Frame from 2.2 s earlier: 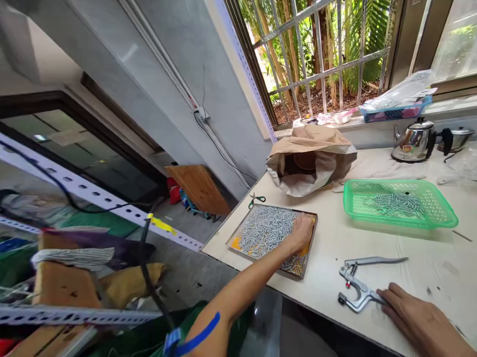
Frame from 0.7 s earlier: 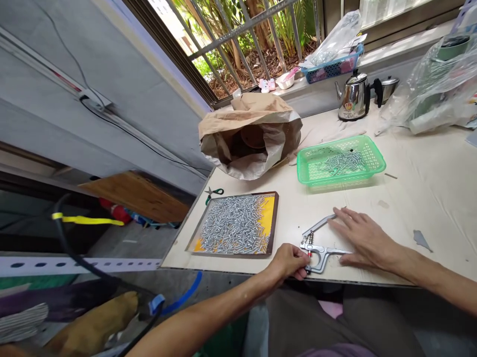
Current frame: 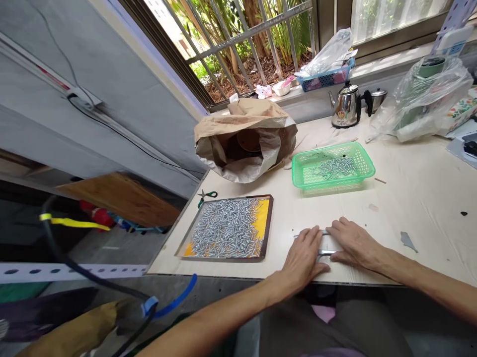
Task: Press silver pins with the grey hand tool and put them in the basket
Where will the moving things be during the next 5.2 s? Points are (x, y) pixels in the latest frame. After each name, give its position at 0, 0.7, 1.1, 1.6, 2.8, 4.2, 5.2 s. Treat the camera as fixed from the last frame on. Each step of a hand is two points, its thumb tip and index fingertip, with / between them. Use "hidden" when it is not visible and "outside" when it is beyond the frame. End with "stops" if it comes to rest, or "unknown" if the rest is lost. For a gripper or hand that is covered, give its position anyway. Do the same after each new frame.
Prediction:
grey hand press pliers: (324, 248) (331, 236) (313, 241) (315, 234) (314, 249) (314, 251) (331, 247)
silver pin: hidden hidden hidden hidden (296, 250) (300, 261) hidden
left hand: (323, 263)/(323, 237) (332, 242)/(330, 231) (345, 260)/(350, 251) (338, 305)/(337, 296) (295, 247)/(297, 250) (302, 260)/(301, 265) (332, 250)/(328, 248)
right hand: (334, 256)/(330, 238) (338, 239)/(335, 234) (337, 208)/(335, 214) (297, 248)/(302, 252) (341, 251)/(335, 261) (332, 256)/(319, 220) (343, 246)/(340, 252)

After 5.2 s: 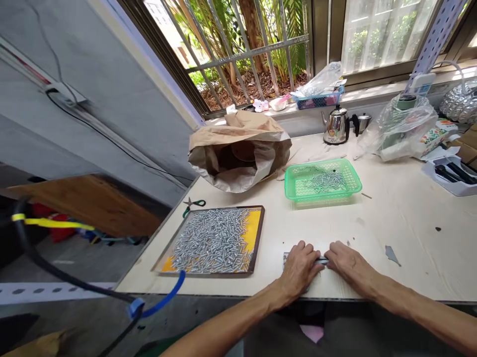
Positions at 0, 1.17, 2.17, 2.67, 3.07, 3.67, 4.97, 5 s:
grey hand press pliers: (320, 260) (304, 258) (304, 260) (303, 267) (303, 267) (304, 271) (322, 249) (322, 247)
silver pin: hidden hidden hidden (288, 272) (289, 277) (289, 282) hidden hidden
left hand: (322, 264)/(318, 261) (341, 285)/(342, 269) (254, 218)/(257, 224) (289, 269)/(288, 273) (291, 277)/(287, 282) (294, 282)/(286, 285) (326, 254)/(320, 245) (326, 253)/(321, 243)
right hand: (332, 259)/(329, 266) (275, 235)/(266, 238) (320, 261)/(320, 268) (325, 270)/(319, 283) (323, 268)/(320, 279) (326, 278)/(312, 234) (331, 249)/(329, 249) (331, 248)/(328, 246)

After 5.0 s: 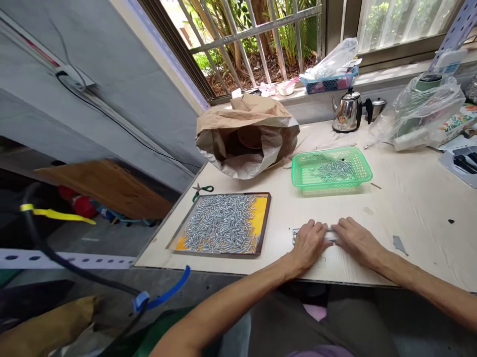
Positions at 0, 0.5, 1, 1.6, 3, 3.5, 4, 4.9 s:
grey hand press pliers: (328, 235) (310, 243) (307, 240) (309, 247) (314, 253) (314, 255) (317, 254) (318, 237)
left hand: (331, 241)/(327, 230) (351, 269)/(345, 249) (305, 270)/(308, 270) (253, 206)/(254, 211) (304, 261)/(297, 266) (303, 265)/(296, 271) (314, 260)/(313, 247) (330, 255)/(335, 245)
right hand: (337, 236)/(334, 234) (331, 210)/(331, 216) (294, 243)/(295, 250) (328, 212)/(325, 211) (331, 254)/(331, 260) (329, 261)/(321, 223) (332, 259)/(320, 232) (342, 251)/(338, 233)

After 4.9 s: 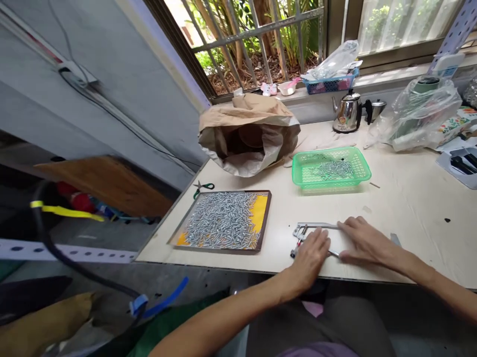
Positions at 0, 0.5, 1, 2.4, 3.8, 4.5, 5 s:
grey hand press pliers: (317, 234) (307, 242) (306, 237) (317, 242) (316, 247) (327, 247) (331, 238)
silver pin: hidden hidden hidden (301, 246) (300, 256) hidden hidden
left hand: (328, 252)/(333, 242) (335, 261)/(342, 258) (334, 250)/(335, 250) (300, 244)/(300, 248) (298, 255)/(298, 258) (329, 258)/(332, 229) (329, 245)/(331, 234)
right hand: (340, 248)/(336, 231) (320, 248)/(320, 244) (292, 198)/(282, 203) (348, 249)/(338, 259) (335, 258)/(324, 218) (339, 256)/(328, 225) (342, 246)/(340, 234)

